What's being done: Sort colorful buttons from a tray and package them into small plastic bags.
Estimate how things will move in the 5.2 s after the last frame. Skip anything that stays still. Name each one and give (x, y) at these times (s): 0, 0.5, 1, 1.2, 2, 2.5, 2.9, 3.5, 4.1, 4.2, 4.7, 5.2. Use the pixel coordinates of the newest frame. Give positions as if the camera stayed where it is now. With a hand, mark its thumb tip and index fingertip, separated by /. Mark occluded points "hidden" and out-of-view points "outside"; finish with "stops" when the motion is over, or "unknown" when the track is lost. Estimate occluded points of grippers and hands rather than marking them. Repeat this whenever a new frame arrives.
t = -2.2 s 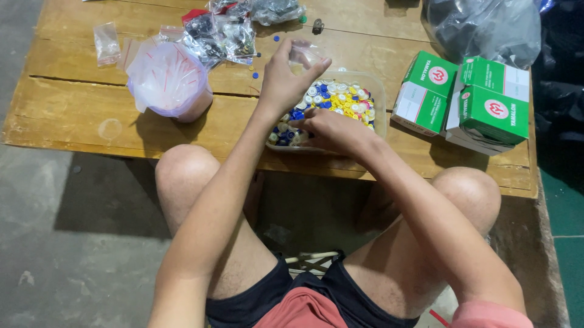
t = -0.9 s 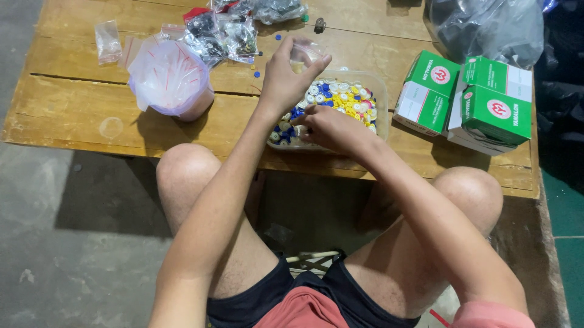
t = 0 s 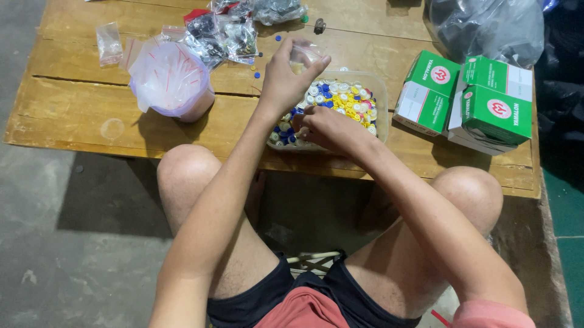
small zip bag of cream buttons: (304, 60) (301, 59) (296, 55) (308, 65) (321, 75) (322, 77) (314, 69) (298, 58) (302, 57) (302, 58) (313, 73) (313, 72)
cream button: hidden hidden (335, 69) (345, 57) (333, 65) hidden hidden hidden hidden hidden hidden hidden
cream button: hidden hidden hidden hidden hidden hidden hidden hidden hidden (337, 120) (336, 89) (336, 87)
left hand: (327, 58)/(312, 47) (324, 54)/(309, 48) (321, 52)/(307, 36) (332, 75)/(324, 51) (342, 88)/(335, 62) (344, 89)/(342, 50) (337, 65)/(322, 30) (318, 50)/(305, 44) (315, 45)/(303, 39) (322, 50)/(302, 39) (334, 79)/(324, 62) (336, 78)/(325, 61)
right hand: (302, 134)/(297, 132) (297, 124)/(304, 121) (337, 75)/(338, 72) (344, 61)/(351, 57) (338, 75)/(332, 60) (339, 71)/(329, 61) (356, 57)/(352, 53) (357, 145)/(374, 139) (346, 132)/(346, 125) (337, 126)/(341, 118) (334, 97)/(333, 105) (332, 95)/(328, 82)

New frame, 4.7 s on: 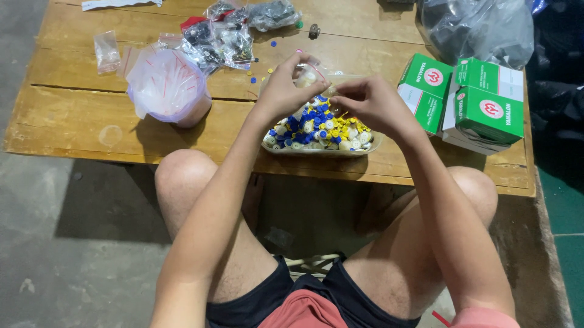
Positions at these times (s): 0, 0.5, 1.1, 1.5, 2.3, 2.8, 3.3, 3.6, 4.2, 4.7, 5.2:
cream button: (330, 92) (330, 90) (343, 79) (343, 74) (339, 72) (340, 67) (338, 67) (336, 71) (332, 71) (336, 70) (338, 66)
left hand: (328, 83)/(318, 66) (330, 82)/(318, 65) (327, 83)/(318, 65) (329, 87)/(318, 64) (333, 89)/(324, 67) (331, 78)/(319, 55) (332, 77)/(321, 53) (332, 79)/(326, 52) (330, 74)/(323, 52) (333, 78)/(326, 52) (344, 92)/(333, 64)
right hand: (328, 100)/(328, 108) (326, 99)/(322, 86) (337, 83)/(339, 72) (337, 78)/(337, 72) (334, 77)/(334, 68) (339, 69)/(335, 60) (334, 73)/(337, 67) (334, 75)/(334, 70) (329, 80)/(330, 62) (332, 77)/(337, 74) (339, 72)/(341, 64)

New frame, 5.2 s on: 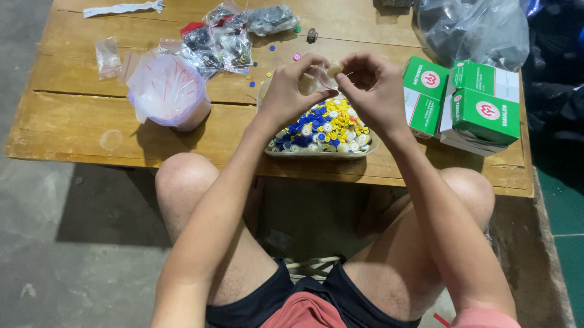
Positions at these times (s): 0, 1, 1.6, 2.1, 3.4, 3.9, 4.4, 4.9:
small zip bag of cream buttons: (315, 79) (310, 81) (291, 60) (291, 62) (296, 73) (296, 72) (301, 67) (302, 68)
left hand: (341, 95)/(330, 67) (338, 91)/(320, 69) (280, 35)/(300, 40) (283, 36)/(301, 39) (315, 83)/(307, 62) (314, 81)/(306, 58) (319, 67)/(312, 63) (321, 74)/(314, 57)
right hand: (336, 75)/(338, 67) (327, 77)/(325, 79) (320, 125)/(318, 115) (298, 111)/(297, 113) (322, 83)/(320, 70) (319, 83)/(320, 68) (327, 75)/(323, 59) (328, 73)/(325, 55)

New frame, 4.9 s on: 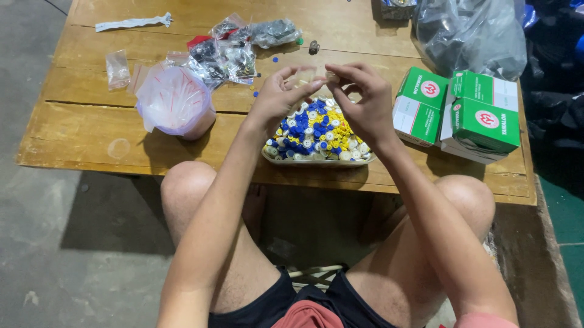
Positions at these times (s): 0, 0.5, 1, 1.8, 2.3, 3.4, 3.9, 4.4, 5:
small zip bag of cream buttons: (304, 78) (308, 79) (314, 85) (316, 88) (318, 87) (317, 93) (321, 89) (320, 96) (316, 96)
left hand: (322, 85)/(315, 68) (331, 85)/(321, 63) (335, 95)/(321, 63) (332, 97)/(323, 79) (336, 98)/(327, 74) (330, 103)/(332, 83) (335, 99)/(336, 71) (329, 83)/(331, 73) (325, 80)/(327, 74)
right hand: (329, 83)/(326, 66) (337, 76)/(336, 66) (331, 84)/(334, 66) (330, 83)/(329, 66) (332, 80)/(328, 69) (323, 87)/(323, 87) (329, 84)/(333, 78) stops

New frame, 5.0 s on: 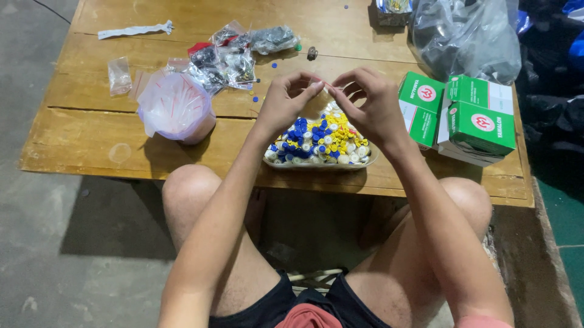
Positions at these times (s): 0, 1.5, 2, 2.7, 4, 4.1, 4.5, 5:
small zip bag of cream buttons: (316, 101) (392, 61) (351, 77) (329, 69) (314, 74) stops
left hand: (324, 85)/(326, 79) (326, 121)/(318, 117) (327, 129)/(317, 121) (328, 130)/(317, 121) (230, 86)/(215, 71) (209, 90)/(184, 72) (177, 107)/(174, 90) (177, 100)/(176, 98)
right hand: (331, 91)/(333, 85) (387, 63)/(390, 55) (346, 72)/(341, 70) (324, 68)/(322, 61) (335, 149)/(337, 122) (341, 151)/(342, 128) (359, 159)/(357, 147) (349, 155)/(346, 144)

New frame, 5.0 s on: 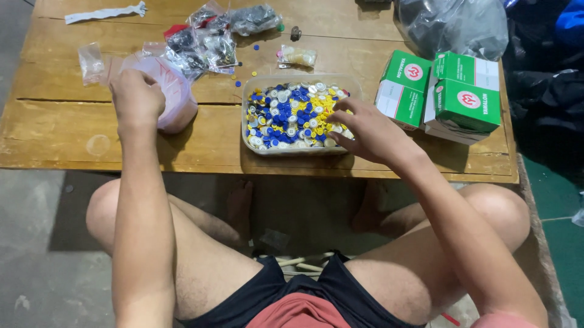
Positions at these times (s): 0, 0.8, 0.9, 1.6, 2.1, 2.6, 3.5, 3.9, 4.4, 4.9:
empty clear zip bag: hidden (273, 89) (295, 92) (286, 56) (286, 78) (293, 82) (311, 75) (319, 88) (333, 96) (300, 100)
left hand: (155, 87)/(154, 85) (272, 75)/(272, 64) (291, 79)/(287, 68) (267, 44)/(277, 58) (279, 46)/(311, 62) (289, 47)/(322, 60) (319, 36)/(330, 67) (322, 51)/(329, 53) (321, 69)/(321, 62) (319, 75)/(321, 67)
right hand: (334, 136)/(331, 125) (310, 91)/(313, 74) (307, 86)/(308, 77) (308, 73)/(310, 72) (296, 77)/(306, 51) (300, 69)/(301, 64) (320, 60)/(322, 51) (319, 65)/(319, 57) (326, 79)/(328, 75) (319, 83)/(323, 79)

